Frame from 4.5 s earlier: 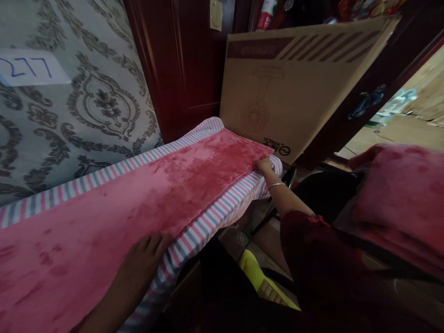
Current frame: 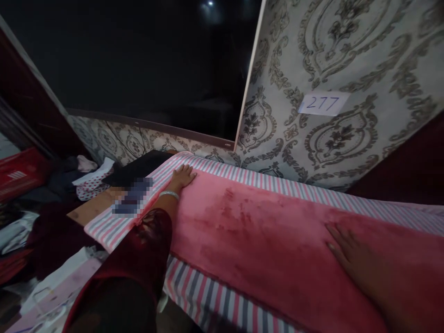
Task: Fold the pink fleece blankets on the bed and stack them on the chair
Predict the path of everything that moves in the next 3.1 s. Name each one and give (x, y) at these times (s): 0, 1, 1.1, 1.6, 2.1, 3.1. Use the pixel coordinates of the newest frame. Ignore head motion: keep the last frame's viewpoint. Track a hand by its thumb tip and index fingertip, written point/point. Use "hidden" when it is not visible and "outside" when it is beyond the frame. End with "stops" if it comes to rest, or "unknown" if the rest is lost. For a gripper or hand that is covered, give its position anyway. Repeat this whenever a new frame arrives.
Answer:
left hand: (194, 174)/(192, 168) (231, 184)/(231, 177) (228, 181)/(228, 175) (250, 190)/(249, 180) (238, 192)/(238, 183) (198, 194)/(197, 185)
right hand: (331, 247)/(324, 226) (275, 212)/(274, 199) (276, 212)/(274, 199) (275, 211)/(274, 199) (276, 212)/(274, 200) (277, 215)/(274, 204)

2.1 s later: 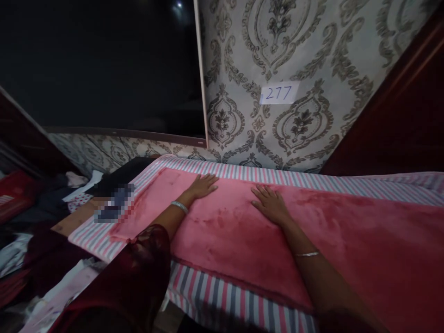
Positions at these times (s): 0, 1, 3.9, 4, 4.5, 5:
left hand: (216, 187)/(218, 179) (178, 194)/(178, 186) unknown
right hand: (251, 201)/(251, 190) (254, 204)/(253, 194) outside outside outside (286, 264)/(281, 236)

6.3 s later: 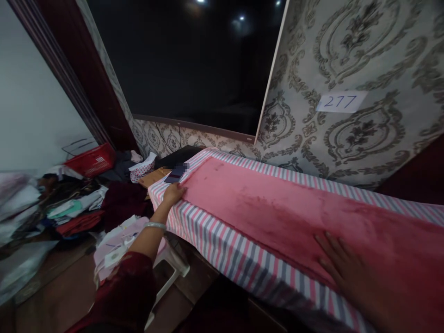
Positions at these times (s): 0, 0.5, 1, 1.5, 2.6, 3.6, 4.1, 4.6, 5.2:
pink fleece blanket with white tag: (319, 227) (349, 234) (428, 266) (426, 262) (407, 250) (425, 259) (418, 259) (393, 223) (356, 212)
left hand: (186, 188)/(183, 186) (220, 162)/(216, 161) (290, 247)/(303, 241) (287, 244)/(304, 238) (308, 253)/(326, 253) (313, 261)/(328, 261) (245, 206)/(236, 199) (249, 216)/(243, 197) (231, 192)/(234, 176)

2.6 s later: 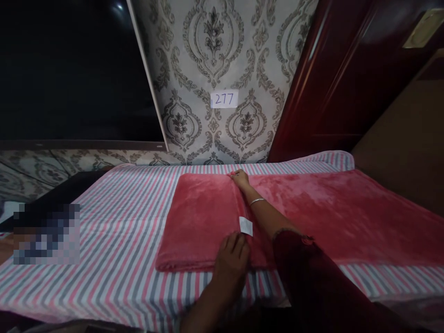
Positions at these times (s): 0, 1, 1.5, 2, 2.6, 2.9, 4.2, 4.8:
pink fleece blanket with white tag: (288, 211) (293, 217) (292, 217) (275, 202) (252, 208) (221, 229) (219, 209) (219, 209)
left hand: (239, 253)/(251, 244) (238, 273)/(248, 265) (166, 243)/(161, 233) (176, 250)/(167, 227) (122, 251)/(124, 223) (64, 256)/(67, 249) (184, 247)/(185, 230) (184, 245)/(184, 225)
right hand: (230, 175)/(232, 173) (220, 205)/(223, 189) (224, 188)/(220, 182) unknown

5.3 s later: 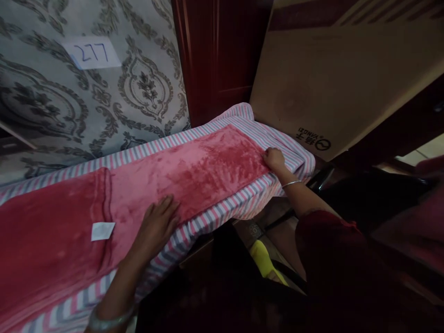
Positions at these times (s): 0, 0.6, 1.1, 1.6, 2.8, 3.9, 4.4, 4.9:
pink fleece blanket with white tag: (149, 191) (145, 206) (163, 192) (171, 184) (159, 195) (153, 180) stops
left hand: (173, 216)/(177, 204) (166, 174)/(166, 175) (172, 152)/(167, 156) unknown
right hand: (263, 155)/(264, 153) (264, 157)/(265, 155) (264, 157)/(266, 155) (266, 157)/(267, 154) (266, 158)/(267, 155) (268, 151)/(268, 157) (268, 150)/(272, 154) (269, 158)/(273, 161)

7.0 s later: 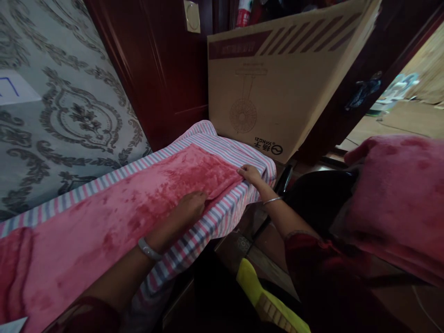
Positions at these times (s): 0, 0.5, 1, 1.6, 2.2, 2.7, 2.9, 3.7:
pink fleece blanket with white tag: (118, 227) (119, 226) (119, 214) (158, 205) (170, 200) (173, 195) (173, 195) (111, 226)
left hand: (204, 202)/(209, 200) (221, 188)/(224, 187) (196, 178)/(201, 177) (184, 152)/(180, 157) (185, 148)/(184, 151) (206, 162)/(202, 153) (206, 162)/(202, 153) (181, 213)/(183, 196)

